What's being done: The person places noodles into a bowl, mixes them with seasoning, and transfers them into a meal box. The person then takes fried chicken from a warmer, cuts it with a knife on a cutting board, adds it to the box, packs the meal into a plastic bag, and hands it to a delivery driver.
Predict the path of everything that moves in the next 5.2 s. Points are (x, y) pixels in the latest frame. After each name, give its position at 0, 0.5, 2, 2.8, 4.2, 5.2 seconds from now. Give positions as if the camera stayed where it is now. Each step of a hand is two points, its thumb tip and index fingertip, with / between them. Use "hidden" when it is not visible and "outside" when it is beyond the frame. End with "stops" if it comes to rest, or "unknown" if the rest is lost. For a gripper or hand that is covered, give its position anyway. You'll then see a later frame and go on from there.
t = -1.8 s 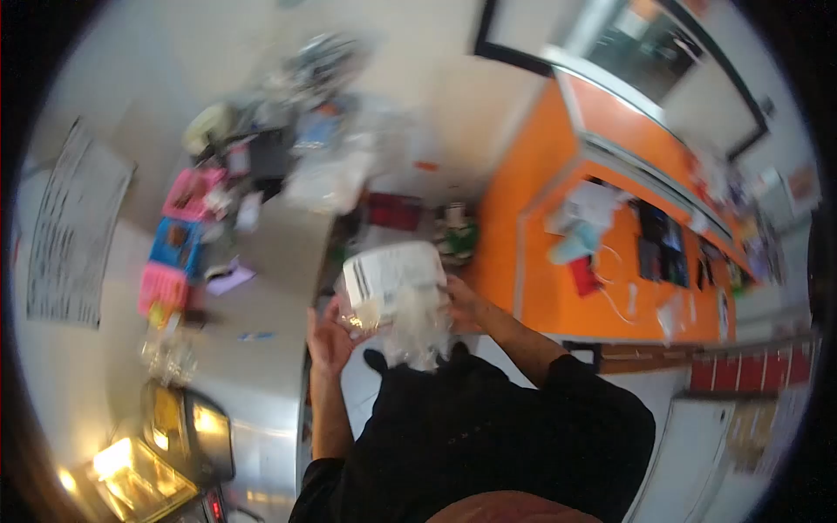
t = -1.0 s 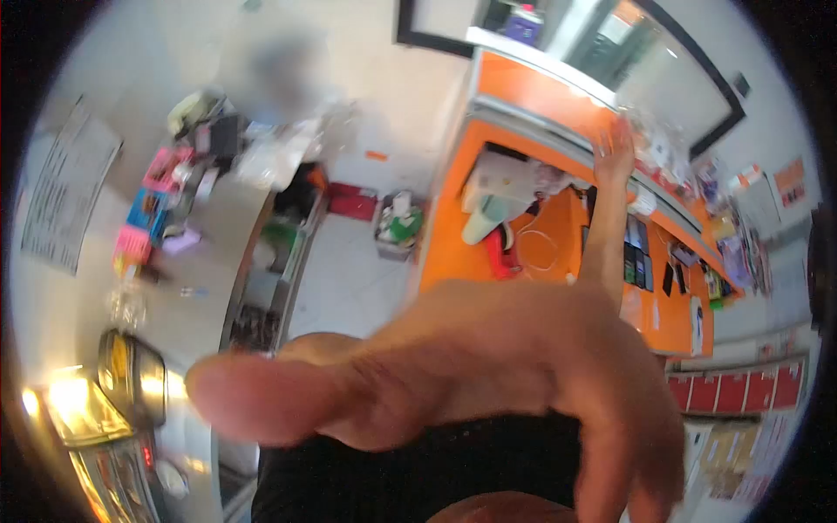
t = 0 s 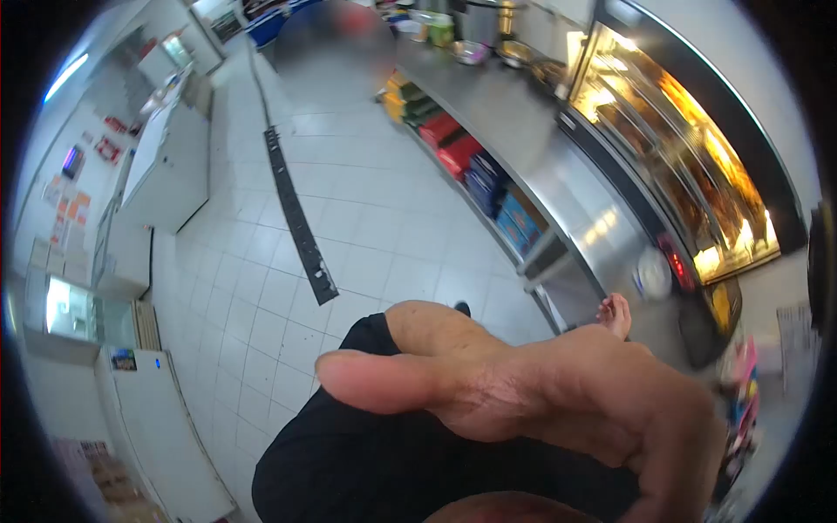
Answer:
left hand: (376, 372)/(629, 502) (238, 28)/outside (248, 27)/(250, 27) (222, 37)/(223, 40) (241, 11)/(243, 12) outside
right hand: (615, 296)/(612, 294) (335, 70)/(333, 72) (294, 55)/(296, 55) (234, 49)/(236, 50) (248, 13)/(249, 14) outside

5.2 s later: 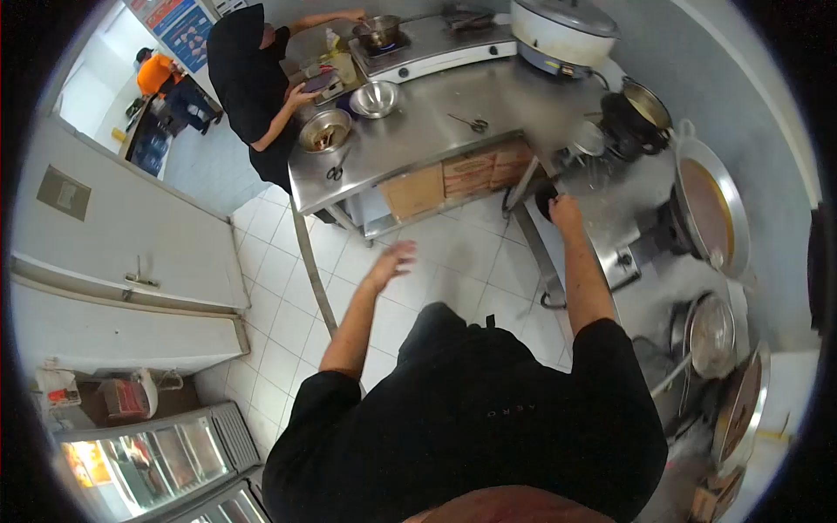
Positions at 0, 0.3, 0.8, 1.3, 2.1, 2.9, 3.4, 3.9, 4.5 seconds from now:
steel mixing bowl: (326, 131) (326, 136) (323, 136) (415, 125) (513, 103) stops
small wire mesh strainer: (587, 139) (587, 139) (587, 139) (598, 121) (650, 101) (641, 92) (645, 121) (639, 112) (636, 112)
metal spoon: (327, 136) (330, 131) (334, 125) (426, 112) (513, 101) (513, 108) stops
left hand: (408, 249)/(414, 244) (318, 154)/(323, 163) (326, 150)/(326, 151) (412, 152)/(402, 150) (505, 118)/(501, 119) (500, 110)/(502, 120) (557, 153)/(554, 155) (559, 155)/(559, 146) (489, 104)/(489, 110)
right hand: (552, 200)/(557, 200) (553, 154)/(557, 158) (558, 145)/(569, 151) (602, 150)/(608, 149) (656, 108)/(657, 114) (654, 106)/(654, 110) (660, 127)/(657, 131) (659, 115)/(660, 119) (644, 126)/(642, 127)

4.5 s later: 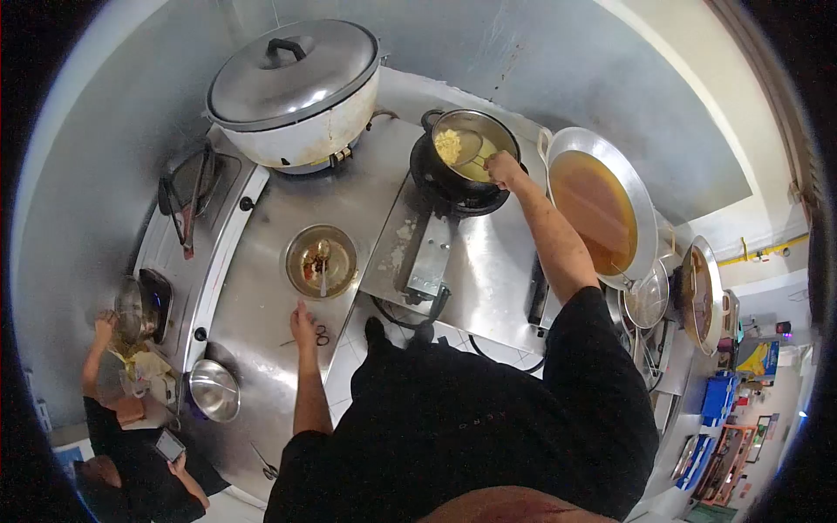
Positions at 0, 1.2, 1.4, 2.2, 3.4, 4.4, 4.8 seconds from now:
steel mixing bowl: (320, 261) (392, 172) (396, 172) (395, 175) (391, 176) (392, 178) (399, 176)
small wire mesh strainer: (462, 148) (499, 141) (484, 129) (495, 146) (419, 140) (468, 138) (418, 155)
metal spoon: (323, 268) (390, 188) (394, 189) (390, 203) (384, 205) (385, 207) (391, 205)
cooked yellow noodles: (447, 145) (477, 128) (455, 116) (391, 185) stops
left hand: (304, 304)/(308, 307) (368, 195)/(370, 193) stops
right hand: (486, 170)/(483, 173) (524, 180)/(518, 187) (518, 173)/(511, 182) (513, 162)/(514, 161) (478, 195)/(473, 179) (501, 166)/(503, 168) (471, 209)/(470, 196)

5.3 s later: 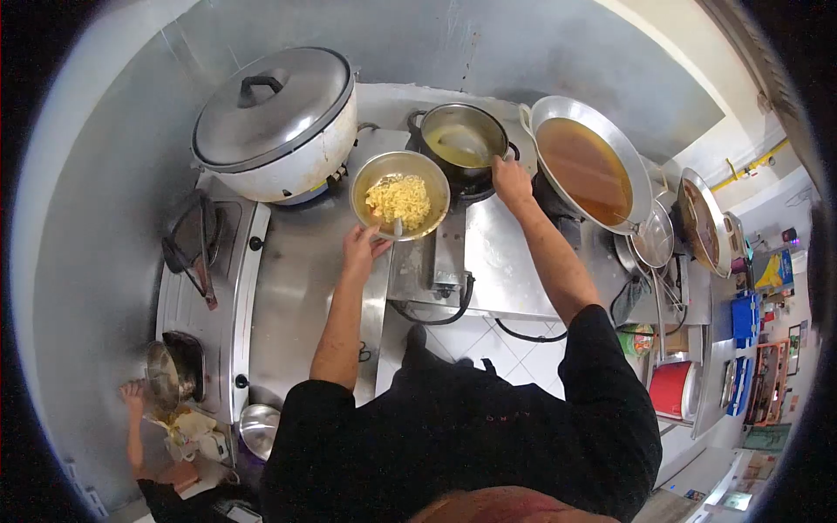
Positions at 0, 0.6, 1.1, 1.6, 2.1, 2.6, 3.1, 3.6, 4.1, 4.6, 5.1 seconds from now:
steel mixing bowl: (400, 195) (603, 410) (642, 505) (672, 515) (705, 468) (733, 443) (754, 391) (764, 363) (765, 338) (762, 313) hidden
metal spoon: (398, 226) (585, 428) (655, 509) outside (701, 476) (730, 452) (753, 395) (764, 367) (765, 343) (762, 315) hidden
cooked yellow noodles: (399, 200) (607, 399) (639, 509) (671, 516) (705, 467) (732, 444) (754, 391) (763, 364) (764, 339) (761, 314) hidden
left hand: (376, 226)/(379, 224) (572, 418)/(574, 415) (640, 497)/(638, 496) (674, 505)/(672, 505) (704, 465)/(703, 465) (730, 442)/(730, 441) (752, 395)/(751, 393) (762, 367)/(761, 365) (764, 340)/(763, 339) (761, 316)/(760, 315) (764, 327)/(763, 328)
right hand: (496, 164)/(499, 157) (590, 430)/(593, 422) (658, 513)/(658, 515) outside (679, 497)/(677, 496) (687, 474)/(683, 475) (724, 434)/(721, 433) (734, 407)/(732, 408) (750, 374)/(749, 374) (751, 369)/(749, 370) (756, 355)/(755, 355)

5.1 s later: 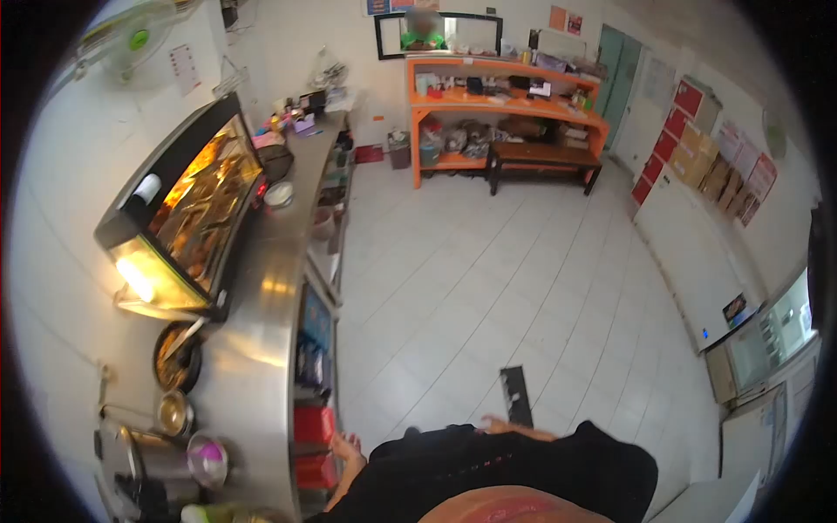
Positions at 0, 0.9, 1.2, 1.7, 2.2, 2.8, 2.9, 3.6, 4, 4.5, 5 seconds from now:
white paper order receipt: hidden (467, 59) (467, 59) (468, 54) (461, 56) (431, 53) (430, 53) hidden hidden hidden hidden
left hand: (334, 433)/(337, 430) (414, 201)/(409, 212) (442, 128)/(440, 130) (467, 82)/(466, 82) (460, 57)/(457, 55) (413, 78)/(412, 79) (408, 86)/(407, 89) (429, 158)/(430, 162) (465, 183)/(469, 190) (443, 244)/(442, 249) (488, 319)/(495, 324)
right hand: (478, 425)/(476, 427) (473, 164)/(475, 165) (488, 126)/(488, 127) (473, 60)/(476, 59) (464, 60)/(468, 59) (433, 52)/(433, 51) (434, 52)/(436, 53) (412, 54)/(409, 51) (408, 137)/(401, 143) (358, 212)/(356, 210) (334, 399)/(330, 407)

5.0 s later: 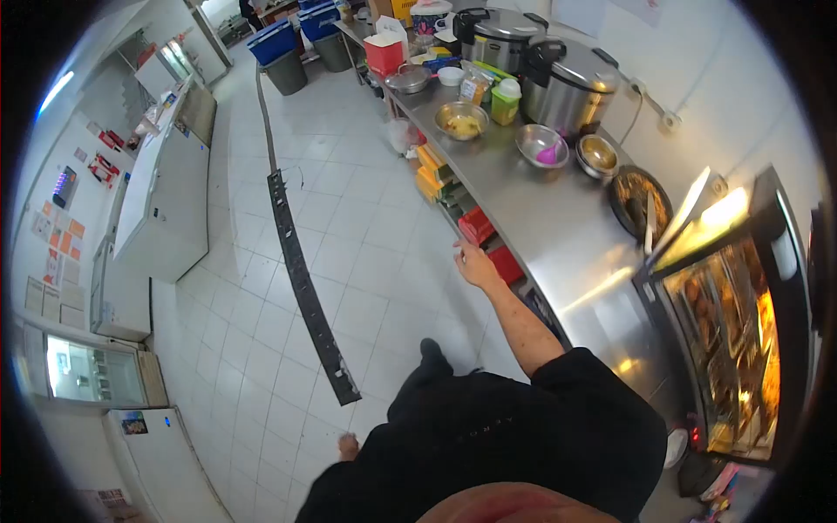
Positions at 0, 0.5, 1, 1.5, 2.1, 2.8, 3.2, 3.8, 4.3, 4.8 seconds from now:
steel mixing bowl: (460, 122) (460, 122) (456, 108) (446, 104) (443, 103) (444, 102) (442, 101) stops
metal spoon: hidden (474, 122) (463, 105) (445, 111) (441, 112) (445, 102) (452, 106) (452, 98) (454, 108) (449, 109)
cooked yellow noodles: (460, 126) (460, 126) (451, 109) (443, 105) (445, 101) (437, 104) (441, 100) (443, 100) (437, 97) (434, 99)
left hand: (359, 427)/(352, 423) (431, 129)/(424, 127) (437, 102)/(437, 102) (426, 97)/(428, 99) (422, 97)/(424, 98) (421, 98)/(422, 100) stops
right hand: (459, 258)/(459, 248) (478, 128)/(485, 124) (465, 106)/(466, 111) (447, 109)/(447, 114) (454, 109)/(455, 114) (448, 102)/(449, 107) (455, 106)/(456, 112) stops

